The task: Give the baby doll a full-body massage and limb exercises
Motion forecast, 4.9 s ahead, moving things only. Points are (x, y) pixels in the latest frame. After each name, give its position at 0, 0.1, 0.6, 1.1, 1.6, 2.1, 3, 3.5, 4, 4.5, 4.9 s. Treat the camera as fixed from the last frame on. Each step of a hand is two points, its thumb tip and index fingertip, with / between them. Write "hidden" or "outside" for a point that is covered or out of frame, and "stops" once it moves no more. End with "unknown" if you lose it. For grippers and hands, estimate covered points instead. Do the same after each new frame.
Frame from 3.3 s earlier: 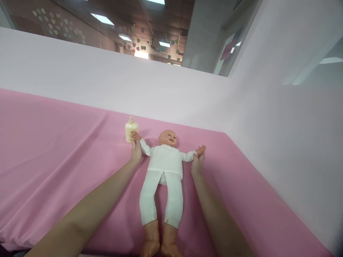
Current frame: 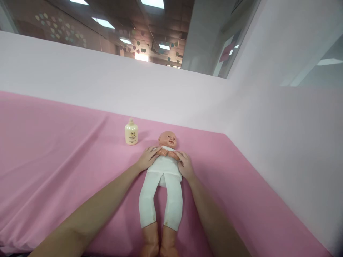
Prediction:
left hand: (157, 153)/(162, 148) (157, 153)/(162, 148) (158, 154)/(162, 148) (155, 150)/(157, 143) (139, 142)/(139, 138) (156, 151)/(159, 146) (148, 145)/(146, 139) (152, 148)/(151, 140) (155, 151)/(150, 138) (159, 160)/(160, 153) (154, 149)/(154, 138)
right hand: (180, 162)/(173, 151) (180, 162)/(172, 151) (179, 162)/(171, 152) (181, 156)/(182, 146) (193, 156)/(200, 147) (181, 159)/(179, 149) (188, 153)/(197, 145) (184, 154)/(186, 146) (181, 155)/(189, 144) (177, 161)/(179, 149) (182, 155)/(187, 144)

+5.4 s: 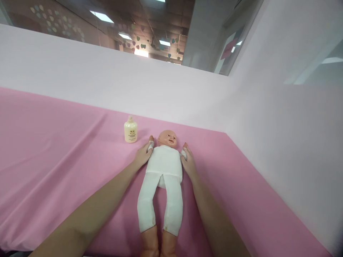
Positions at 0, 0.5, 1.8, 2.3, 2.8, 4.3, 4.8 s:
left hand: (152, 147)/(153, 141) (153, 148)/(147, 136) (151, 145)/(152, 140) (152, 145)/(149, 137) (159, 160)/(158, 157) (151, 145)/(149, 140) (150, 145)/(148, 140)
right hand: (182, 155)/(182, 147) (183, 155)/(186, 145) (184, 153)/(184, 146) (182, 154)/(187, 145) (175, 162)/(177, 163) (185, 152)/(185, 150) (184, 152)/(187, 147)

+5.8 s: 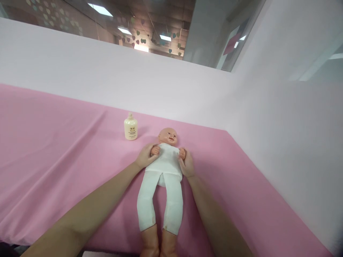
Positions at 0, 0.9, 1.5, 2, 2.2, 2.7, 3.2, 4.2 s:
left hand: (158, 152)/(159, 145) (154, 146)/(153, 140) (158, 149)/(155, 138) (160, 153)/(159, 147) (155, 146)/(153, 134) (153, 145)/(152, 132) (152, 145)/(152, 139) (156, 154)/(155, 152)
right hand: (179, 155)/(180, 148) (183, 152)/(185, 144) (179, 153)/(186, 143) (179, 155)/(184, 143) (183, 151)/(190, 140) (184, 151)/(192, 141) (187, 149)/(188, 143) (181, 155)/(184, 147)

